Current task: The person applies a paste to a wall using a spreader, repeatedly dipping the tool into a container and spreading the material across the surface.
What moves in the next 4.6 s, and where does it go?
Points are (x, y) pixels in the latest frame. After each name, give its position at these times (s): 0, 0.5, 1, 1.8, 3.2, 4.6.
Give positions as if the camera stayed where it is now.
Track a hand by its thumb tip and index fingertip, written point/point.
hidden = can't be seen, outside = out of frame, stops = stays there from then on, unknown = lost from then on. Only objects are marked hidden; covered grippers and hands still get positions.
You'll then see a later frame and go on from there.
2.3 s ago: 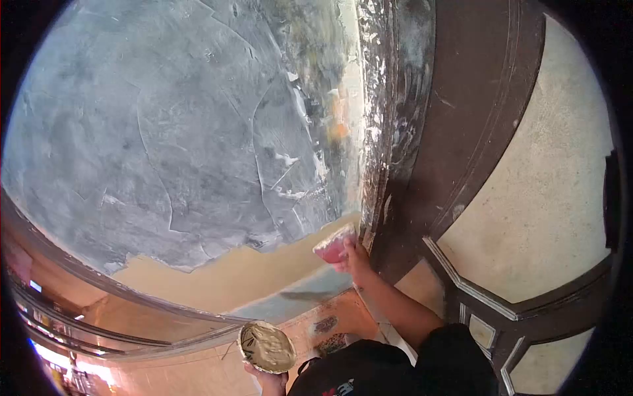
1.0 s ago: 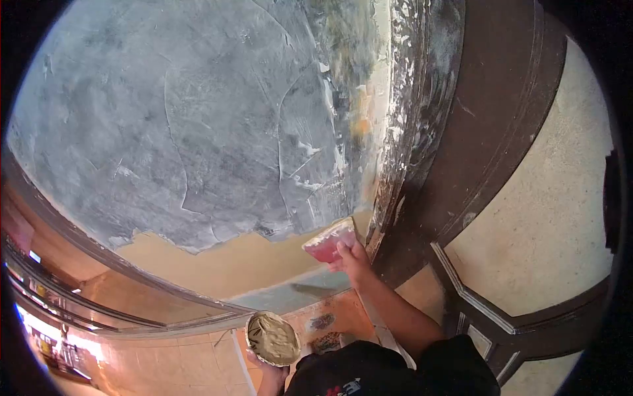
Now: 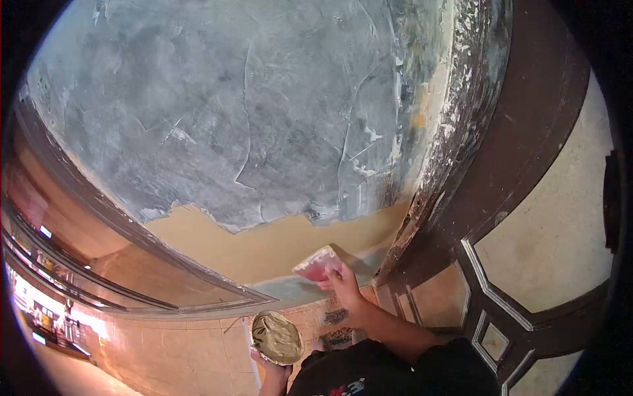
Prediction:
red plastic putty spreader: (318, 265) (322, 293) (260, 292) (230, 292) (349, 238) (386, 233)
round tub of beige paste: (277, 339) (253, 336) (223, 312) hidden (251, 318) (280, 304)
left hand: (246, 347)/(267, 325) (220, 341)/(247, 319) (187, 320)/(224, 285) unknown
right hand: (329, 268)/(329, 262) (330, 297)/(332, 293) (280, 301)/(277, 290) (241, 315)/(234, 304) (345, 236)/(358, 235) (395, 234)/(402, 231)

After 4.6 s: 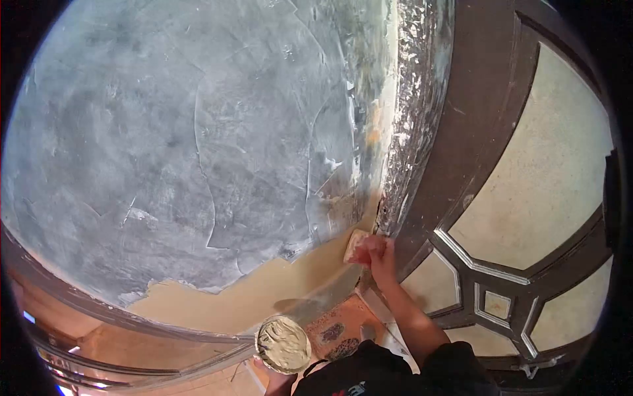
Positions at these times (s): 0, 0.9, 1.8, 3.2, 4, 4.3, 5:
red plastic putty spreader: (361, 247) (315, 290) (318, 284) (357, 260) (356, 264) (356, 283) (356, 293)
round tub of beige paste: (283, 345) (265, 362) (270, 360) (310, 327) (321, 325) (327, 326) (327, 342)
left hand: (250, 357)/(273, 330) (232, 368)/(254, 346) (237, 366)/(260, 343) (277, 338)/(297, 312) (291, 338)/(311, 315) (303, 340)/(315, 316) (314, 358)/(305, 333)
right hand: (370, 246)/(376, 241) (328, 293)/(323, 283) (330, 277)/(325, 277) (367, 247)/(361, 252) (366, 259)/(360, 261) (362, 277)/(360, 282) (366, 298)/(366, 293)

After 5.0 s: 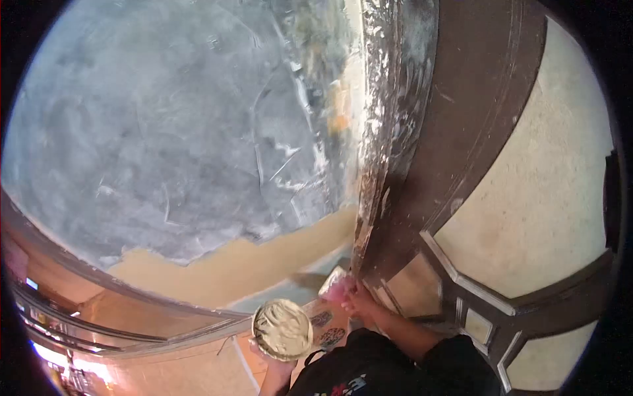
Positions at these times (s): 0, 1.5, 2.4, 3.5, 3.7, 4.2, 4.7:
red plastic putty spreader: (336, 285) (220, 336) (322, 299) (303, 245) (308, 259) (289, 257) (305, 260)
round tub of beige paste: (282, 330) (225, 373) (245, 365) (266, 347) (267, 345) (269, 347) (271, 349)
left hand: (262, 343)/(265, 317) (217, 394)/(210, 352) (218, 372)/(240, 350) (236, 359)/(257, 336) stops
right hand: (345, 292)/(347, 286) (235, 359)/(225, 360) (336, 291)/(332, 294) (315, 241)/(312, 241) (318, 256)/(314, 256) (301, 259)/(297, 258) (315, 258)/(323, 257)

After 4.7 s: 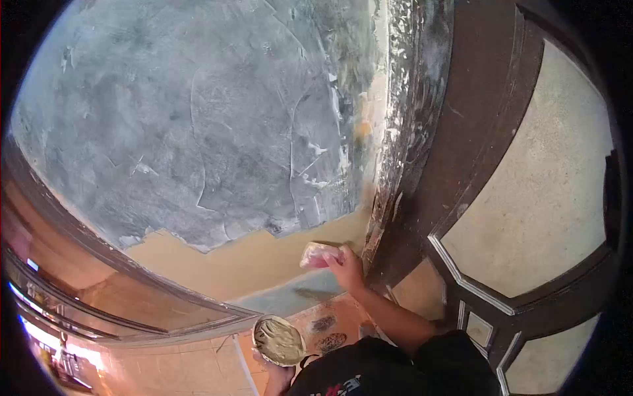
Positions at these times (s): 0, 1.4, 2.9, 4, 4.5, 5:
red plastic putty spreader: (319, 256) (341, 284) (249, 332) (304, 298) (325, 240) (339, 235)
round tub of beige paste: (279, 342) (282, 335) (235, 357) (246, 362) (258, 360) (271, 356)
left hand: (249, 350)/(270, 330) (252, 344)/(272, 322) (204, 368)/(233, 338) (215, 365)/(240, 345) (225, 367)/(248, 346) (237, 364)/(262, 343)
right hand: (329, 255)/(337, 255) (350, 285)/(353, 284) (269, 345)/(259, 339) (316, 295)/(316, 289) (329, 238)/(338, 234) (343, 236)/(350, 231)

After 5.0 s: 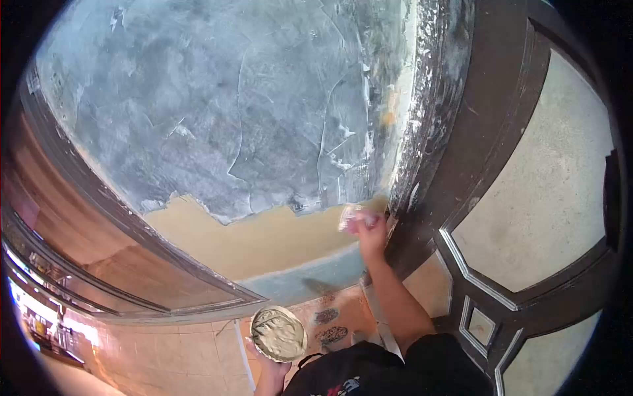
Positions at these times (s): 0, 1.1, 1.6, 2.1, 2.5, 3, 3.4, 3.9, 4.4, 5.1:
red plastic putty spreader: (356, 220) (356, 262) (336, 269) (352, 224) (366, 221) (301, 241) (328, 265) (349, 236) (340, 275) (311, 268)
round tub of beige paste: (278, 335) (282, 331) (287, 326) (280, 330) (284, 325) (282, 330) (273, 349) (290, 335) (291, 333) (282, 313)
left hand: (243, 340)/(270, 321) (245, 336)/(272, 318) (254, 328)/(280, 311) (248, 333)/(273, 314) (250, 329)/(277, 310) (250, 333)/(275, 316) (242, 355)/(264, 337) (258, 339)/(283, 323) (258, 340)/(281, 320) (249, 334)/(266, 298)
right hand: (360, 221)/(366, 216) (362, 260)/(364, 261) (343, 266)/(344, 265) (360, 226)/(362, 224) (379, 221)/(382, 216) (304, 242)/(307, 237) (330, 263)/(336, 261) (353, 234)/(357, 231) (347, 277)/(350, 270) (328, 273)/(322, 267)

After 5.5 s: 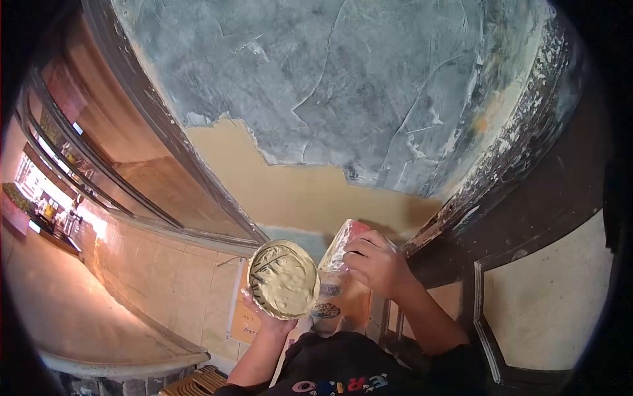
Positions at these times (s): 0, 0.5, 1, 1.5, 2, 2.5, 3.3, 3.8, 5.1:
red plastic putty spreader: (344, 247) (314, 251) (276, 260) (320, 266) (255, 204) (193, 166) (166, 150) (187, 176) (173, 132)
round tub of beige paste: (283, 280) (263, 287) (234, 293) (225, 300) (215, 286) (208, 274) (202, 272) (205, 273) (209, 277)
left hand: (240, 288)/(274, 259) (223, 302)/(257, 263) (195, 293)/(233, 269) (194, 293)/(225, 282) (187, 279)/(214, 268) (184, 269)/(214, 260) (180, 267)/(210, 258) (182, 268)/(213, 259) (187, 269)/(218, 263)
right hand: (353, 270)/(351, 260) (323, 278)/(319, 271) (289, 267)/(292, 262) (326, 265)/(333, 265) (264, 209)/(267, 201) (201, 169)/(200, 163) (171, 151)/(172, 144) (197, 176)/(193, 168) (174, 128)/(181, 118)

